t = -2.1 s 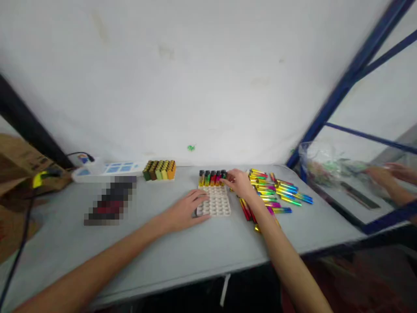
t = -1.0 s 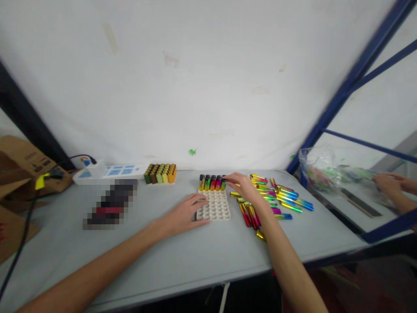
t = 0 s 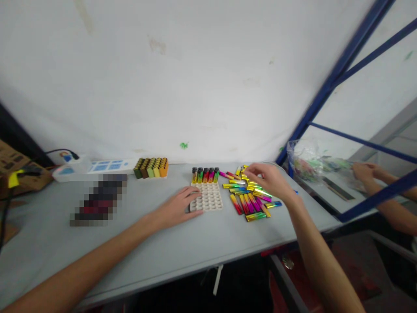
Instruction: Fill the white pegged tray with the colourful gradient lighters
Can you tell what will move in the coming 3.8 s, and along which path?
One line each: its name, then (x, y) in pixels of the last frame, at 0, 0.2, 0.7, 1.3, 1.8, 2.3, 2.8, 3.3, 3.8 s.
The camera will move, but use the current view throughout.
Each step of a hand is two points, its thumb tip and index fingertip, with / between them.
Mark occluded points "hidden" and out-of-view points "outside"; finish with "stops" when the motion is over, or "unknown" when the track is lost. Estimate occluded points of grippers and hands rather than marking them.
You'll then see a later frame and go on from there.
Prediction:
green-gold gradient lighter: (256, 217) (257, 217) (248, 192) (197, 178) stops
right hand: (246, 173)/(246, 177) (258, 216)/(256, 213) (244, 196)/(242, 192) (200, 179)/(199, 177) (196, 178)/(200, 176) (191, 180)/(198, 178) (193, 178)/(199, 176) (190, 179)/(193, 174) (231, 184)/(232, 185)

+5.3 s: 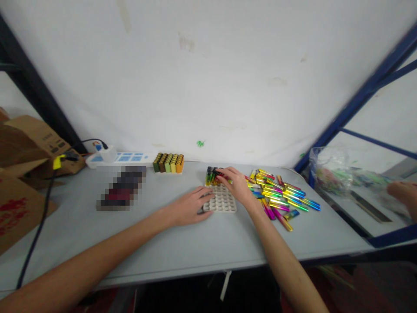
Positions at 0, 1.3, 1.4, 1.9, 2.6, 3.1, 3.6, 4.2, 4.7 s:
red-gold gradient lighter: hidden hidden (246, 179) (241, 171) (224, 176) (220, 177) stops
magenta-gold gradient lighter: (240, 179) (240, 179) (240, 179) (240, 179) (240, 179) (240, 179) (240, 179) (245, 172) (249, 162)

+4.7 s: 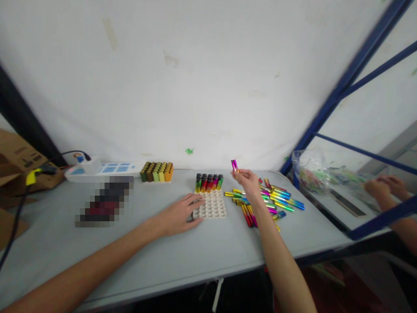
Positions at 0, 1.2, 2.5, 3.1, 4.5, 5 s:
magenta-gold gradient lighter: (235, 168) (216, 184) stops
green-gold gradient lighter: (231, 195) hidden (230, 190) (228, 177) (222, 183) (221, 185)
right hand: (235, 172)/(238, 170) (217, 185)/(214, 180) (228, 191)/(230, 190) (230, 177)/(227, 173) (220, 186)/(224, 180) (236, 183)/(235, 181)

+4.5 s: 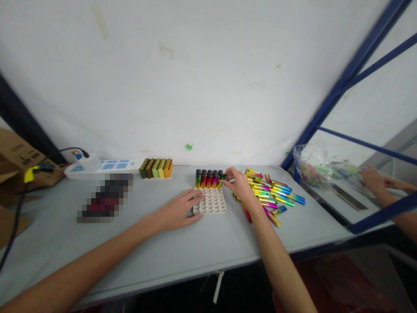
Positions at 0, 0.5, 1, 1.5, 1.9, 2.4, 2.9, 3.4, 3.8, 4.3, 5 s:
orange-gold gradient lighter: hidden (238, 188) (242, 185) (241, 164) (237, 168) (224, 178) (204, 187) (200, 186) (198, 187) (196, 182) (196, 182)
left hand: (201, 214)/(207, 199) (201, 214)/(206, 200) (201, 214)/(207, 200) (201, 214)/(207, 200) (201, 214)/(207, 200) (201, 214)/(207, 200) (201, 214)/(208, 200) (202, 215)/(208, 203) (204, 216)/(208, 208) (203, 214)/(206, 206) (202, 208)/(206, 202)
right hand: (220, 181)/(224, 176) (236, 178)/(235, 176) (236, 188)/(237, 186) (249, 162)/(248, 162) (237, 166)/(233, 164) (219, 178)/(221, 175) (203, 187)/(202, 183) (199, 186)/(204, 190) (196, 187)/(200, 188) (207, 179)/(213, 186) (241, 195)/(238, 191)

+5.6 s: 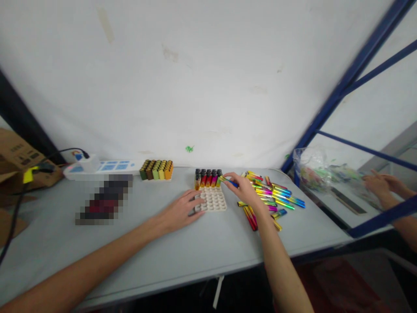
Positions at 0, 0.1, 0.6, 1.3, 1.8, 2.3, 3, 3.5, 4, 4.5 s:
blue-gold gradient lighter: (229, 182) (227, 182) (214, 185) (206, 186) (211, 193) (211, 186) (204, 183) stops
right hand: (225, 183)/(223, 178) (222, 184)/(221, 180) (209, 187)/(210, 185) (209, 185)/(204, 182) (209, 195)/(210, 191) (213, 190)/(213, 184) (208, 186)/(207, 179) (208, 184)/(205, 179) (207, 183)/(203, 178) (231, 177)/(229, 173)

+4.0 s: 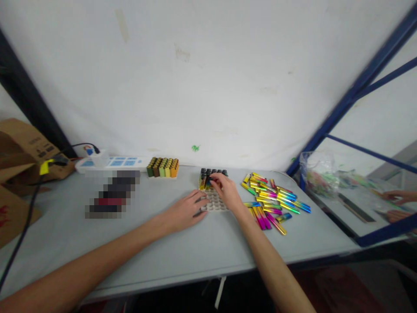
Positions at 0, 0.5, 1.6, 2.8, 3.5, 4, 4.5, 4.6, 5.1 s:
green-gold gradient lighter: hidden hidden (235, 201) (231, 180) (225, 185) (223, 185) (217, 185) stops
right hand: (213, 182)/(209, 177) (237, 178)/(234, 173) (230, 193)/(232, 189) (228, 179)/(227, 179) (225, 185)/(226, 181) (222, 185)/(222, 183) (219, 186)/(217, 182) stops

